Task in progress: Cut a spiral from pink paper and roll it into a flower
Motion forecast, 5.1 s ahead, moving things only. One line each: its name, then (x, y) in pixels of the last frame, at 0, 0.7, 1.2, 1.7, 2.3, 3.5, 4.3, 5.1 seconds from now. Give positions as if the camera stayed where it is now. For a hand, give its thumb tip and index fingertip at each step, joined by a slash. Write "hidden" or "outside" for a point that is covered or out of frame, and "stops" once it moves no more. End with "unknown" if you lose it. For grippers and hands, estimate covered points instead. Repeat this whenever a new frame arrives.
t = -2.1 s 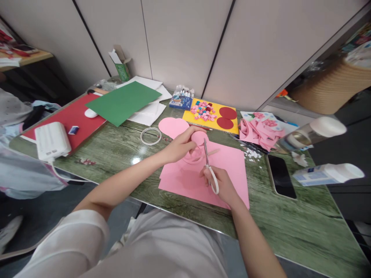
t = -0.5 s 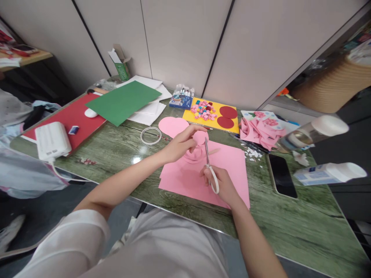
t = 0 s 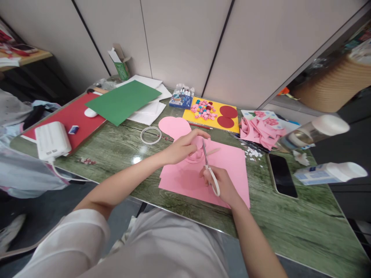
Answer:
left hand: (192, 150)/(209, 138) (190, 145)/(206, 134) (194, 147)/(208, 134) (193, 147)/(209, 136) (193, 144)/(205, 132) (195, 144)/(205, 131) (199, 147)/(208, 137) (199, 145)/(206, 132)

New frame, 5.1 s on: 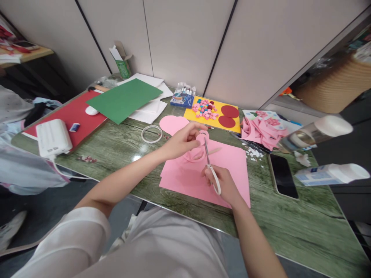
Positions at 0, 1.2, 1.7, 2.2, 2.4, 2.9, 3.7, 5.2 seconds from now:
white and pink scissors: (210, 166) (209, 166) (209, 166) (208, 166) (208, 166) (207, 168) (214, 170) (262, 157)
pink paper spiral: (200, 144) (199, 147) (198, 146) (195, 147) (194, 147) (194, 149) (192, 146) (206, 147)
left hand: (200, 144)/(207, 131) (205, 144)/(208, 134) (200, 142)/(204, 129) (197, 138)/(203, 125) (197, 137)/(203, 124) (199, 138)/(202, 126) (200, 137)/(201, 129) (207, 144)/(207, 139)
right hand: (204, 169)/(204, 179) (204, 170)/(207, 181) (205, 169)/(206, 181) (203, 170)/(206, 182) (202, 172)/(207, 182) (203, 172)/(207, 183) (210, 175)/(210, 184) (221, 151)/(222, 160)

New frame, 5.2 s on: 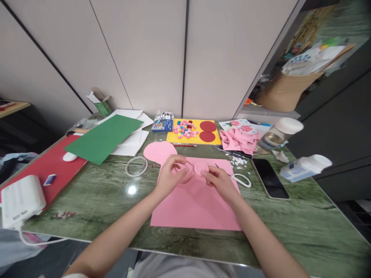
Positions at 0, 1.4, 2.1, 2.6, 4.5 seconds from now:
pink paper spiral: (188, 171) (202, 170) (200, 170) (198, 171) (193, 175)
left hand: (189, 169)/(188, 164) (193, 174)/(194, 171) (193, 175)/(192, 175) (193, 176)/(189, 175) (188, 169)/(189, 167)
right hand: (203, 172)/(207, 181) (207, 171)/(209, 172) (206, 172)/(206, 172) (202, 172)/(199, 172) (210, 175)/(206, 173)

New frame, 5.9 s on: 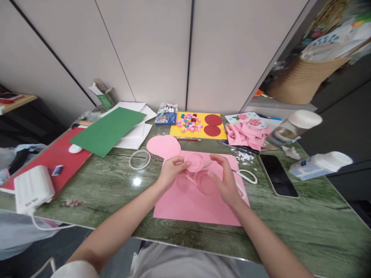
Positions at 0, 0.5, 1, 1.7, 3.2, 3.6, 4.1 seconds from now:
pink paper spiral: (195, 165) (197, 169) (199, 173) (194, 172) (211, 179) (206, 177) (206, 180)
thin wooden stick: (206, 165) hidden hidden hidden (200, 165) (188, 155) (182, 151)
left hand: (191, 164)/(188, 163) (194, 167)/(194, 166) (198, 174)/(202, 171) (194, 166)/(199, 166) (188, 176)/(194, 171) (176, 164)/(181, 160) (191, 177)/(197, 176)
right hand: (208, 171)/(212, 157) (200, 177)/(198, 177) (205, 169)/(204, 168) (205, 168)/(198, 164) (218, 180)/(220, 180) (213, 176)/(209, 165) (210, 176)/(207, 170)

